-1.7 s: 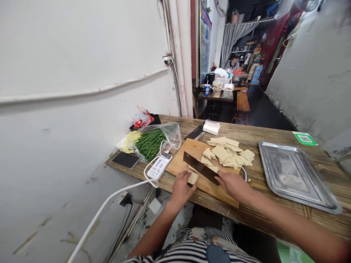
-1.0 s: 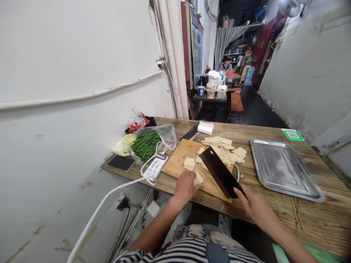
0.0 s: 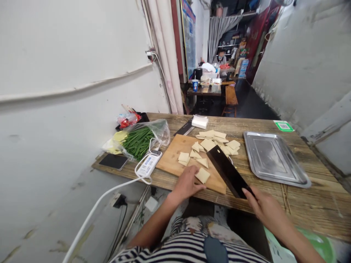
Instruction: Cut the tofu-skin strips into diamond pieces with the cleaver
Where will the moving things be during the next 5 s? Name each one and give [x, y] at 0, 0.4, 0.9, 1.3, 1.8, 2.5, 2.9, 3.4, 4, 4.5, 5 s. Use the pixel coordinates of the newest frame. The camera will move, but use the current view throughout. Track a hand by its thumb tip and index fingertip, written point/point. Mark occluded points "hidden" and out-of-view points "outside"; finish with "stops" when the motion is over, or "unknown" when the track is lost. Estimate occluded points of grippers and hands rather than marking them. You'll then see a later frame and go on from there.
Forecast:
dark steel cleaver: [231, 174] [231, 179] [230, 179] [232, 179] [222, 178] [220, 179] [219, 179] [218, 179] [224, 177] [216, 164] [210, 163]
square stack of tofu skin: [202, 175] [203, 176] [203, 176] [205, 176] [203, 176] [203, 176] [202, 177] [203, 178] [203, 178] [200, 170] [186, 142]
left hand: [205, 186]/[199, 174] [203, 182]/[205, 178] [202, 182]/[209, 172] [207, 183]/[206, 169] [202, 188]/[206, 182] [201, 187]/[205, 181] [201, 187]/[204, 181] [201, 187]/[205, 181] [203, 186]/[205, 181] [202, 179]/[204, 178] [187, 145]/[187, 141]
right hand: [243, 191]/[245, 197] [243, 194]/[246, 199] [244, 194]/[245, 200] [245, 194]/[247, 200] [237, 188]/[240, 194] [236, 186]/[241, 193] [236, 185]/[242, 192] [235, 184]/[237, 188] [242, 191]/[243, 195] [231, 176]/[234, 181] [226, 174]/[228, 175]

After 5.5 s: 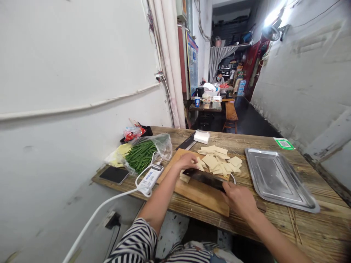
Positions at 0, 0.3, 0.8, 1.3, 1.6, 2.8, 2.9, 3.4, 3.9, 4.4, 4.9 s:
dark steel cleaver: [208, 180] [221, 186] [228, 197] [224, 195] [222, 193] [210, 194] stops
square stack of tofu skin: [184, 177] [184, 177] [188, 175] [196, 187] [195, 190] [193, 187] stops
left hand: [198, 168]/[197, 162] [190, 164]/[187, 162] [189, 179]/[189, 172] [200, 194]/[192, 179] [195, 202]/[200, 185] [193, 199]/[197, 193] stops
right hand: [225, 190]/[226, 191] [239, 201]/[241, 202] [244, 217]/[246, 216] [241, 215]/[244, 217] [239, 213]/[242, 215] [224, 205]/[223, 202] [223, 205]/[222, 201] [222, 204]/[223, 201] [222, 202]/[224, 203] [224, 202]/[226, 207] [224, 200]/[226, 205]

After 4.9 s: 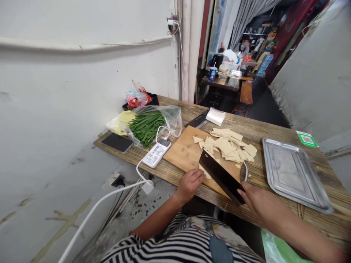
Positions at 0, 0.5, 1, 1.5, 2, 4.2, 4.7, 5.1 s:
dark steel cleaver: [223, 178] [222, 179] [222, 181] [220, 180] [224, 172] [245, 196] [236, 183] [243, 189]
square stack of tofu skin: [205, 171] [204, 170] [204, 172] [201, 169] [195, 152] hidden hidden hidden
tofu-skin strip: hidden hidden hidden hidden hidden [205, 157] [198, 162] [202, 172]
left hand: [202, 182]/[208, 176] [203, 181]/[208, 176] [202, 181]/[208, 176] [205, 179]/[206, 176] [196, 154]/[198, 148] [196, 160]/[193, 152] [195, 170]/[192, 156] [202, 178]/[199, 170]
right hand: [240, 191]/[240, 195] [239, 192]/[239, 195] [237, 192]/[238, 197] [235, 197]/[235, 199] [242, 189]/[243, 190] [267, 232]/[263, 229] [250, 209]/[246, 208] [258, 216]/[255, 216]

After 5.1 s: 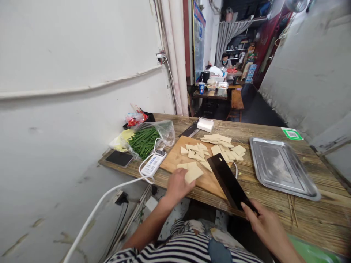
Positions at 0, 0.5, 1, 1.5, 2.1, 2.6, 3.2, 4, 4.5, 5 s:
dark steel cleaver: [229, 184] [226, 190] [225, 189] [231, 198] [250, 204] [248, 202] [241, 194] [228, 189] [227, 190] [224, 187]
tofu-skin strip: [194, 174] [204, 185] [203, 186] [200, 183] [210, 177] [212, 180] [211, 180] stops
left hand: [194, 179]/[191, 172] [207, 196]/[201, 178] [199, 191]/[202, 183] [194, 189]/[198, 181] [211, 186]/[207, 175] [210, 188]/[216, 173] [211, 187]/[210, 177] [209, 188]/[212, 183] stops
right hand: [242, 205]/[243, 208] [243, 205]/[245, 211] [243, 202]/[246, 208] [250, 213]/[250, 216] [264, 231]/[265, 234] [261, 228]/[261, 231] [259, 214]/[259, 220] [247, 206]/[249, 213] [245, 206]/[247, 212] [241, 201]/[243, 207]

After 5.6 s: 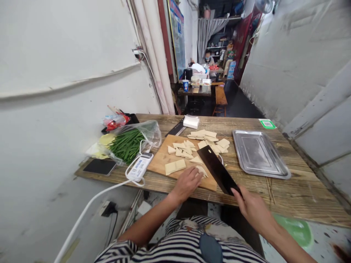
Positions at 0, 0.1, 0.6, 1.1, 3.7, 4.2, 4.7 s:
dark steel cleaver: [218, 172] [224, 171] [232, 175] [228, 179] hidden hidden [227, 180]
tofu-skin strip: [175, 167] [175, 167] [175, 167] [175, 167] [195, 169] stops
left hand: [201, 182]/[204, 174] [204, 181]/[209, 175] [194, 151]/[194, 151] [184, 151]/[180, 144] [197, 174]/[196, 172] [200, 178]/[199, 167] [195, 181]/[195, 167]
right hand: [234, 191]/[234, 193] [237, 189]/[236, 188] [242, 194]/[243, 199] [239, 196]/[238, 197] unknown

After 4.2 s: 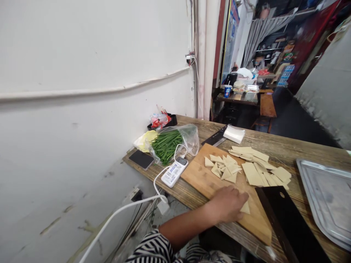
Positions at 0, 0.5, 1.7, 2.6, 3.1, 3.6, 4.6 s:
dark steel cleaver: hidden [294, 241] [270, 224] [267, 222] [265, 221] [262, 222] [260, 202]
tofu-skin strip: [244, 206] [252, 210] [261, 215] [256, 214] [253, 211] [258, 226] [229, 179]
left hand: [245, 215]/[244, 198] [238, 218]/[240, 199] [237, 216]/[242, 209] [237, 215]/[241, 209] [239, 216]/[243, 209] [241, 215]/[240, 209] [215, 167]/[216, 162]

